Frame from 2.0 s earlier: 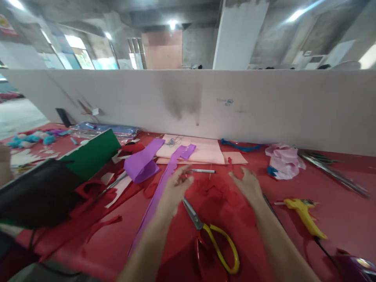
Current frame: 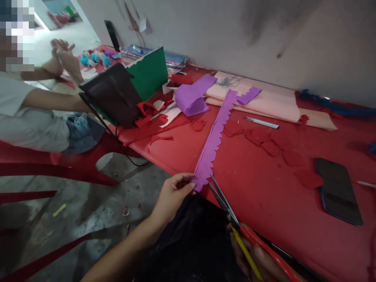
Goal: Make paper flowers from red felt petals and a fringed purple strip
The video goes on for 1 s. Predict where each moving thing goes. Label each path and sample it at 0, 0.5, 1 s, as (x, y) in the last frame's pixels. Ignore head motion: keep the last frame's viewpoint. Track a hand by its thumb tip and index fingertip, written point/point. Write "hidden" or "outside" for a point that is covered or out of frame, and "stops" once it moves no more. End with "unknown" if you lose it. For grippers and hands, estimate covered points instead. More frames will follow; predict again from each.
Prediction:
scissors with yellow and red handles: (237, 228) (229, 221) (227, 219)
left hand: (196, 185)/(196, 177) (193, 192)/(192, 185) (194, 193)/(195, 183)
right hand: (250, 242)/(228, 228) (239, 228)/(220, 221) (230, 219)/(219, 220)

